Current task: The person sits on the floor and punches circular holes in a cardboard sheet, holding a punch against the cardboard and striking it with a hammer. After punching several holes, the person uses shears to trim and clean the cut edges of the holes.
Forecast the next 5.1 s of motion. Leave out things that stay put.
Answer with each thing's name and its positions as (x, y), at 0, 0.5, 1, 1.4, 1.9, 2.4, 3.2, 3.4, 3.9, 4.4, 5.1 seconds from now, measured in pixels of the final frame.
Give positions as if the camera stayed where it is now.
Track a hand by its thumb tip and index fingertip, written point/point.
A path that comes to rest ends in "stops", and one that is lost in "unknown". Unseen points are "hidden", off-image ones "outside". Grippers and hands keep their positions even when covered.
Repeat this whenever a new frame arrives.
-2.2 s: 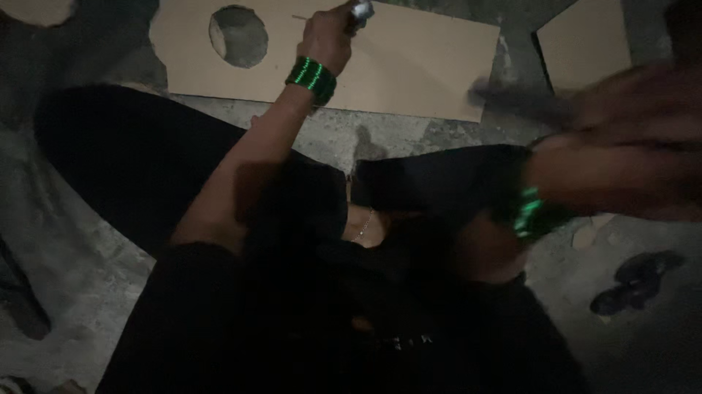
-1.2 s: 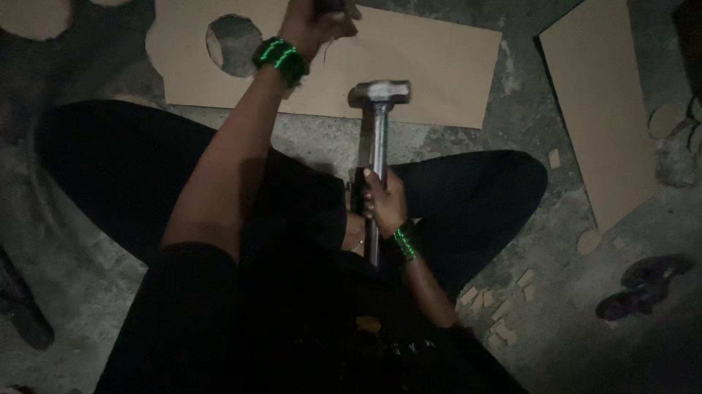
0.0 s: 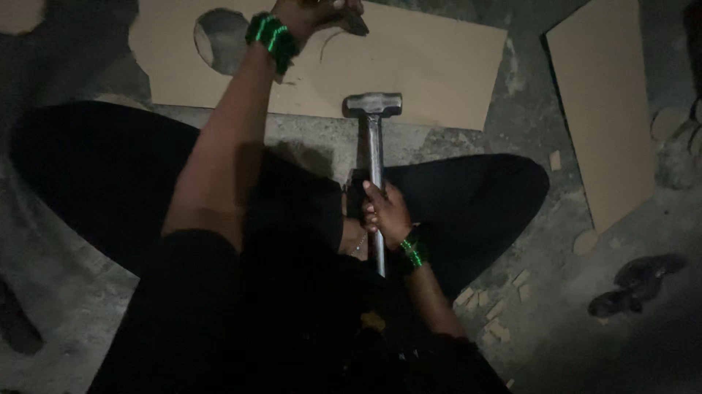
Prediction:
steel sledge hammer: (375, 159) (584, 150) (437, 137) (392, 162) (405, 146) (399, 155) (390, 169) (471, 124) (434, 114) (393, 175) hidden
metal chisel punch: (349, 15) (383, 16) (385, 19) (357, 25) (374, 9) (393, 38) (376, 28) (400, 46) (403, 57) (365, 53) (396, 72)
left hand: (348, 5)/(351, 5) (377, 17)/(378, 18) (382, 34)/(385, 30) outside/(352, 10) (398, 14)/(383, 22) (417, 41)/(396, 39) (405, 25)/(381, 39) (419, 56)/(400, 45) (419, 67)/(399, 68) (387, 16)/(369, 40) (409, 76)/(391, 81)
right hand: (367, 184)/(373, 194) (661, 145)/(651, 146) (414, 171)/(413, 185) (393, 177)/(384, 180) (401, 162)/(391, 176) unknown

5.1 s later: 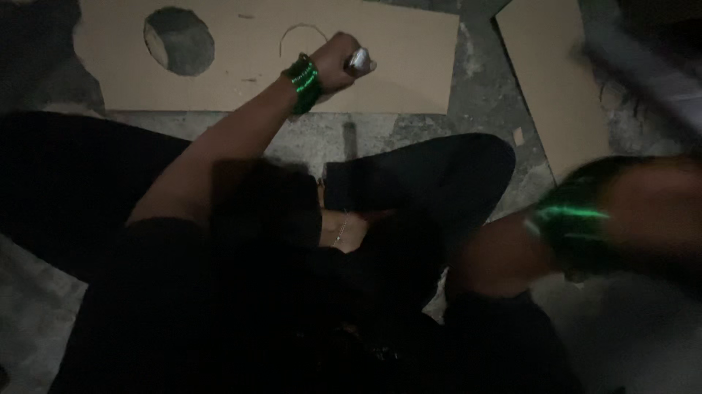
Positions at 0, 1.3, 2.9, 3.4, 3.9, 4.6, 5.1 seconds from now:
steel sledge hammer: hidden (653, 97) (587, 145) (376, 158) (354, 163) (354, 165) (494, 84)
metal chisel punch: (358, 62) (348, 72) (346, 74) (285, 3) (234, 25) (243, 32) (287, 43)
left hand: (370, 65)/(353, 71) (368, 65)/(342, 81) (366, 83)/(338, 89) (316, 6)/(316, 20) outside/(221, 26) outside/(240, 32) (315, 33)/(300, 52)

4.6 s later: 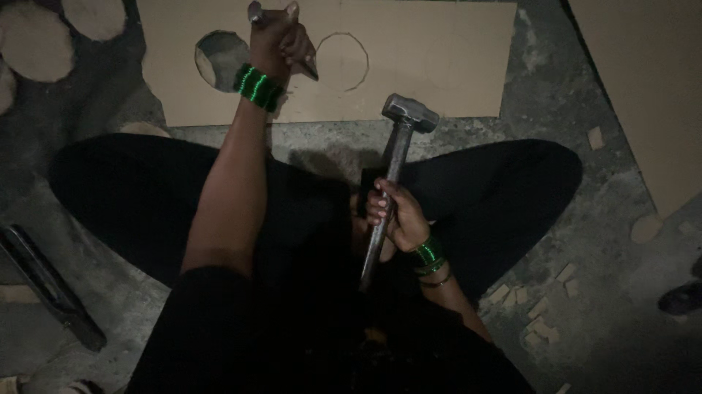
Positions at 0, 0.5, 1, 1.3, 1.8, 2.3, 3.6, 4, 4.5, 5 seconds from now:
steel sledge hammer: (394, 170) (546, 85) (399, 124) (401, 164) (445, 108) (456, 90) (643, 135) (412, 128) (431, 176) (411, 144)
metal chisel punch: (283, 44) (326, 50) (329, 39) (304, 26) (324, 51) (353, 63) (350, 73) (364, 71) (308, 105) (246, 80)
long cardboard sheet with round holes: (329, 61) (329, 61) (329, 61) (329, 61) (329, 61) (329, 61) (329, 61) (329, 61) (329, 61) (264, 52)
left hand: (293, 8)/(281, 45) (353, 36)/(340, 57) (361, 30)/(354, 32) (338, 3)/outside (347, 30)/(338, 43) (367, 40)/(369, 55) (365, 49)/(361, 67) (378, 57)/(374, 52) (352, 128)/(353, 74) (294, 99)/(298, 68)
right hand: (387, 183)/(382, 190) (485, 159)/(475, 145) (390, 165)/(396, 167) (391, 181)/(404, 195) (419, 167)/(426, 174) (407, 160)/(424, 164) (604, 178)/(595, 172) (428, 166)/(437, 175) (426, 180)/(422, 194) (401, 162)/(403, 176)

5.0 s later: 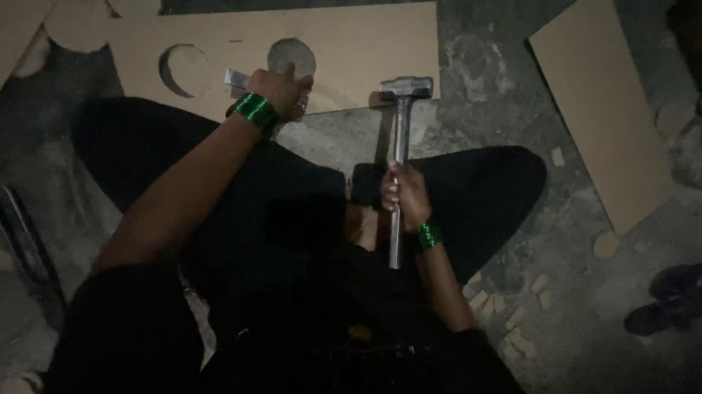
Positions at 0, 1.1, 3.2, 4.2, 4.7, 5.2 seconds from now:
steel sledge hammer: (400, 148) (386, 147) (401, 139) (385, 161) (419, 114) (441, 79)
metal chisel punch: (254, 85) (340, 64) (368, 66) hidden (347, 28) (367, 18)
left hand: (296, 107)/(302, 81) (347, 66)/(357, 64) (358, 74)/(365, 63) unknown
right hand: (390, 163)/(391, 178) (381, 161)/(376, 175) (390, 174)/(396, 178) (375, 183)/(382, 197) (403, 164)/(408, 180) (415, 99)/(427, 113)

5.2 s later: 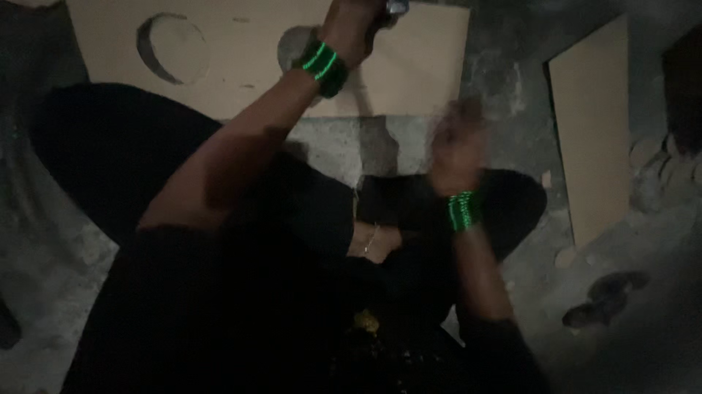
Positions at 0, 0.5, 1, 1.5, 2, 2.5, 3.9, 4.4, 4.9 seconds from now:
steel sledge hammer: (466, 104) (417, 189) (407, 168) (389, 151) (392, 155) (390, 155) (447, 133) (386, 170) (386, 170)
metal chisel punch: (391, 11) (332, 70) (277, 71) (303, 11) (316, 40) (316, 42) (366, 49) (326, 20) (327, 28)
long cardboard sheet with round holes: (274, 55) (279, 46) (231, 5) (232, 15) (235, 31) stops
left hand: (370, 13)/outside (331, 100)/(338, 41) (272, 102)/(319, 61) (325, 19)/(321, 19) (320, 48)/(324, 39) (320, 48)/(323, 38) (354, 60)/(361, 42) (334, 25)/(343, 21) (335, 35)/(344, 32)
right hand: (436, 119)/(444, 135) (405, 201)/(404, 215) (397, 188)/(395, 205) (380, 164)/(379, 181) (386, 172)/(380, 187) (386, 172)/(378, 187) (416, 138)/(430, 144) (374, 182)/(380, 197) (375, 184)/(380, 199)

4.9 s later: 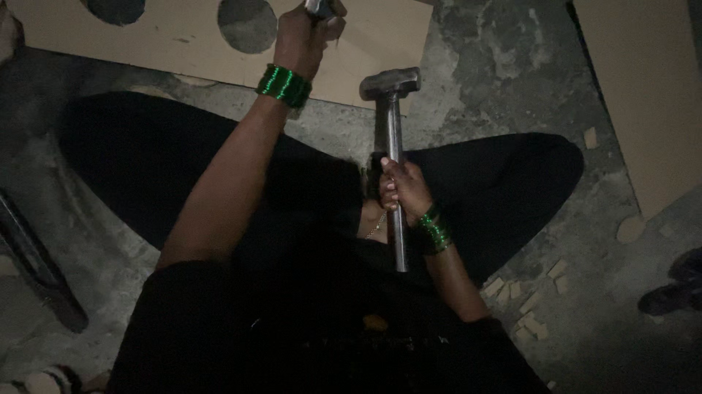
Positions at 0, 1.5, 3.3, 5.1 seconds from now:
steel sledge hammer: (395, 144) (402, 148) (427, 123) (407, 149)
metal chisel punch: (318, 10) (316, 3) outside (371, 12)
left hand: (327, 15)/(335, 10) outside outside outside
right hand: (385, 160)/(393, 175) (391, 160)/(400, 179) (414, 148)/(412, 167) (402, 167)/(401, 186)

